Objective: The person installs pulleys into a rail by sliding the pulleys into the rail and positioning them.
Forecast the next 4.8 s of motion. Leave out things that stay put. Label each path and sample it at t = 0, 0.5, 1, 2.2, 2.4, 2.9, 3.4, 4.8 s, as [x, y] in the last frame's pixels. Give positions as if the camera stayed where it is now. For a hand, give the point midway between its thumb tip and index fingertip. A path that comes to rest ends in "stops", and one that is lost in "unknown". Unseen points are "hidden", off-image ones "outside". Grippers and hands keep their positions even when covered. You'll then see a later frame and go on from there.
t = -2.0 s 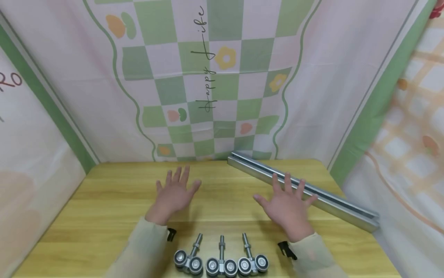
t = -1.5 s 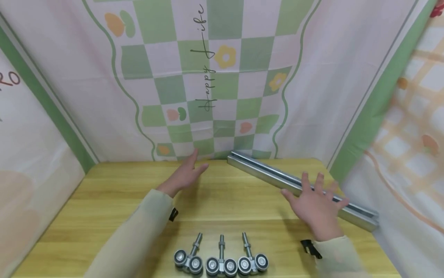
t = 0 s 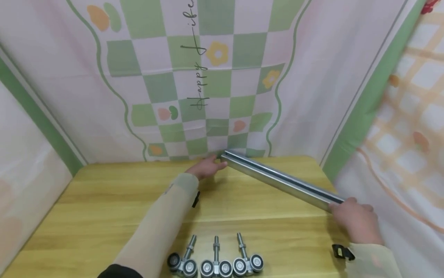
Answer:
steel channel rail: [286, 182] [286, 181] [288, 180] [284, 179] [282, 179] [281, 179] [269, 176] [233, 175]
left hand: [232, 157] [236, 160] [236, 160] [229, 164] [226, 163] [226, 167] [218, 164] [184, 174]
right hand: [350, 205] [345, 206] [344, 205] [343, 196] [342, 194] [340, 200] [326, 194] [292, 183]

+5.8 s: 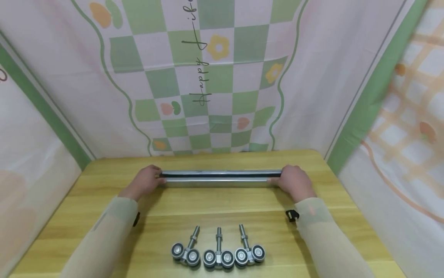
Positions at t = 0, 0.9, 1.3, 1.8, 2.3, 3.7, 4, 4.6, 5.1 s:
left hand: [172, 176] [167, 183] stops
right hand: [284, 183] [282, 188] [282, 186] [282, 176] [265, 201] [254, 215] [252, 217] [250, 219] [249, 221]

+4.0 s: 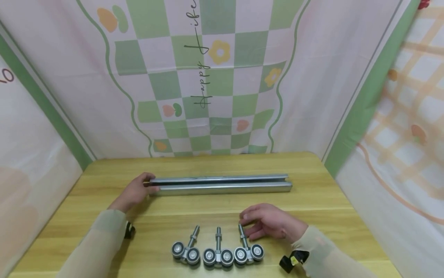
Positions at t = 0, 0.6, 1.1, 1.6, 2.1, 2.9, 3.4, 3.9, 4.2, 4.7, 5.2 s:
four-wheel metal pulley with bolt: [247, 250] [247, 250] [248, 251] [248, 252] [248, 252] [249, 253] [249, 244] [248, 236] [248, 228] stops
right hand: [251, 216] [249, 218] [248, 220] [249, 223] [250, 230] [249, 229] [252, 219] [254, 212] [254, 208] [256, 211] [256, 217]

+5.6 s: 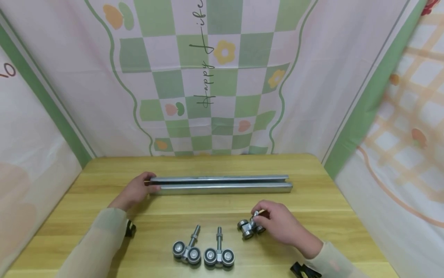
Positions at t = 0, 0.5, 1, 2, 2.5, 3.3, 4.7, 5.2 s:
four-wheel metal pulley with bolt: [250, 226] [258, 223] [267, 217] [280, 204] [282, 201] [283, 199] [303, 189] [304, 185]
right hand: [261, 217] [270, 212] [278, 204] [292, 191] [295, 188] [296, 188] [317, 178] [319, 173]

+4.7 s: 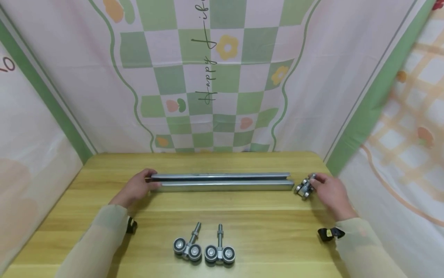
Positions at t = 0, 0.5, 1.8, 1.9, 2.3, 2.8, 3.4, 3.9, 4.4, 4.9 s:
four-wheel metal pulley with bolt: [305, 187] [306, 183] [300, 181] [300, 181] [296, 180] [291, 178] [288, 177] [274, 177] [262, 176] [242, 177]
right hand: [319, 177] [321, 172] [311, 173] [310, 173] [305, 172] [302, 166] [299, 166] [285, 167] [272, 168] [251, 168]

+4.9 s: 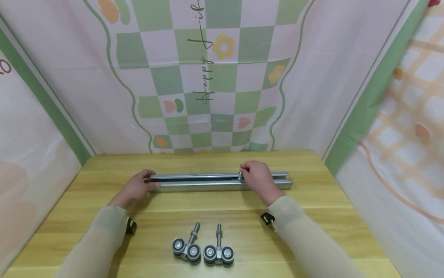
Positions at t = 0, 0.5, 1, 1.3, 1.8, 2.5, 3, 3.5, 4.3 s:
steel channel rail: [219, 182] [218, 182] [217, 183] [212, 183] [207, 183] [226, 182] [222, 183] stops
four-wheel metal pulley with bolt: [241, 176] [227, 176] [222, 176] [217, 176] [209, 177] hidden hidden hidden hidden
right hand: [249, 167] [235, 169] [230, 169] [226, 172] [219, 172] [205, 174] [197, 177] [189, 176] [175, 178]

